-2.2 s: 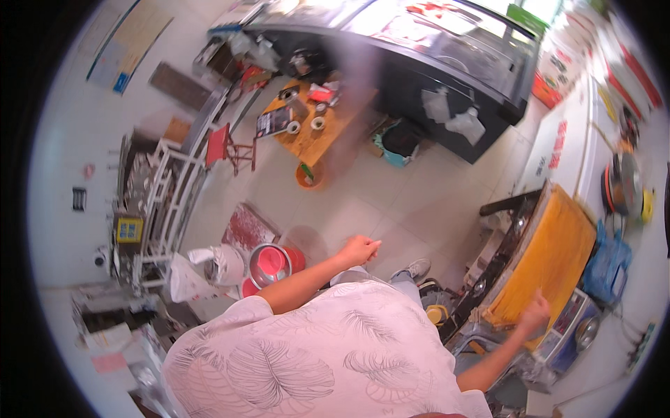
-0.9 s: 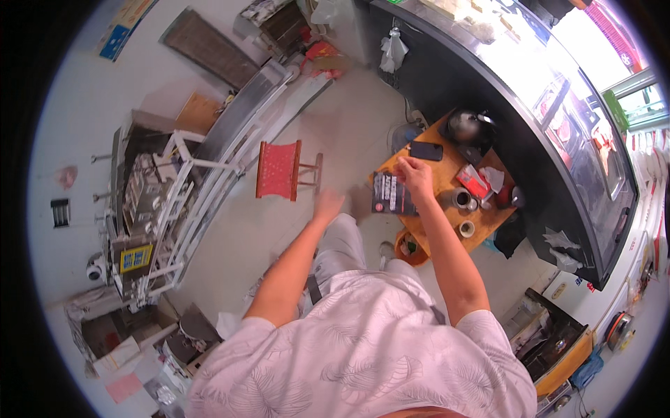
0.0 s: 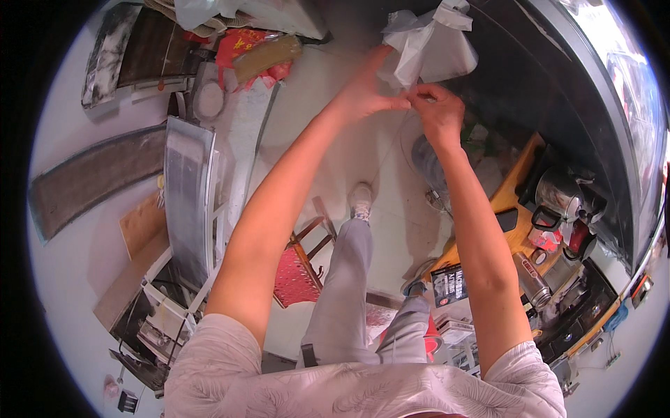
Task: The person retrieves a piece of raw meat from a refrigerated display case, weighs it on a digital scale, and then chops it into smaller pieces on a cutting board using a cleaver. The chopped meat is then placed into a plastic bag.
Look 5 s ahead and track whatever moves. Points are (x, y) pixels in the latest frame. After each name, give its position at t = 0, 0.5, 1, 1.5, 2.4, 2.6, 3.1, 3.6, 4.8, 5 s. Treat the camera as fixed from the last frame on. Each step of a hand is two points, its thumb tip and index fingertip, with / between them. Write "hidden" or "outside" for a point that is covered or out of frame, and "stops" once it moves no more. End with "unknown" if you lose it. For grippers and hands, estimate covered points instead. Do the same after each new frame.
clear plastic bag: (419, 65) (419, 81) (426, 97) (409, 218) (523, 417) (524, 408) (536, 396) (554, 389) (570, 376) (573, 383)
left hand: (406, 100)/(390, 46) (391, 81)/(379, 64) (387, 92)/(383, 89) (418, 227)/(410, 223) outside/(548, 409) (529, 412)/(543, 404) (551, 393)/(558, 388) (562, 384)/(563, 381) (583, 365)/(582, 366) (578, 380)/(578, 380)
right hand: (410, 95)/(415, 90) (434, 100)/(434, 97) (442, 105)/(449, 104) (405, 251)/(414, 244) (524, 417)/(534, 405) (520, 409)/(528, 399) (531, 395)/(530, 390) (552, 392)/(552, 389) (552, 391)/(552, 389) (561, 384)/(562, 383)

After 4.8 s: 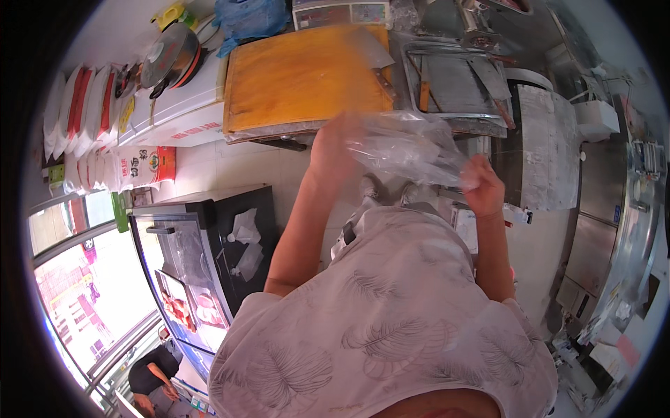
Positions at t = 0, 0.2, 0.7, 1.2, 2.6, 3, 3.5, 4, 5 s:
clear plastic bag: (406, 149) (410, 151) (420, 154) (536, 66) (475, 59) (508, 60) (477, 64) (492, 56) (473, 60)
left hand: (354, 120)/(358, 126) (395, 107)/(395, 114) (364, 153)/(361, 142) (445, 75)/(441, 58) (431, 18)/(432, 14) (463, 14)/(462, 14) (444, 21)/(445, 16) (475, 24)/(475, 23) (483, 31)/(484, 28)
right hand: (478, 167)/(475, 160) (450, 140)/(451, 116) (471, 149)/(469, 139) (581, 118)/(570, 122) (514, 38)/(503, 33) (476, 44)/(472, 22) (484, 38)/(475, 33) (467, 19)/(457, 20) outside

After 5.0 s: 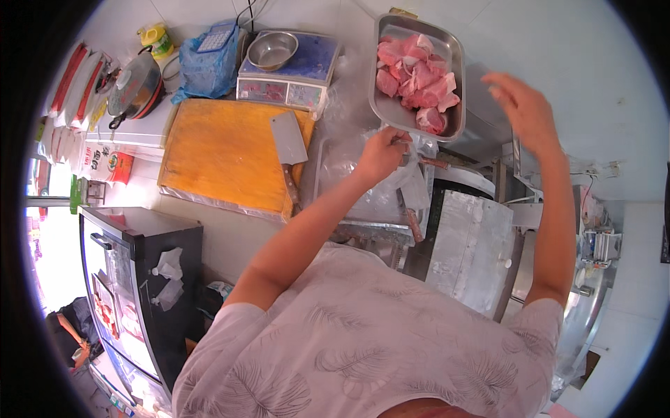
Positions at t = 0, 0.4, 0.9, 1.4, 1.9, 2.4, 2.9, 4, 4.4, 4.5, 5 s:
metal spoon: hidden (423, 67) (427, 98) (410, 89) (421, 84) (426, 89) (425, 84) (429, 80) (429, 72) (426, 78) (428, 101)
fatty chunk of raw meat: (447, 94) (447, 94) (447, 94) (447, 94) (447, 94) (416, 97) (412, 98) hidden hidden hidden hidden
strip of raw meat: (423, 74) (423, 74) (423, 74) (423, 74) (423, 74) (423, 74) (423, 74) (423, 74) (421, 73) (418, 75) (406, 96)
left hand: (400, 147)/(404, 141) (399, 145)/(404, 139) (402, 146)/(407, 141) (402, 149)/(406, 143) (402, 147)/(405, 142) (405, 150)/(409, 144) (406, 152)/(408, 144) (408, 150)/(414, 148) (410, 152)/(417, 146) (408, 154)/(416, 147) (413, 157)/(420, 152)
right hand: (490, 89)/(484, 78) (457, 78)/(438, 65) (464, 103)/(447, 94) (443, 88)/(440, 89) (452, 87)/(447, 83) (463, 99)/(454, 92) (460, 85)/(451, 82) (457, 92)/(449, 88) (454, 91)/(444, 81) (451, 98)/(440, 88) (461, 121)/(448, 110)

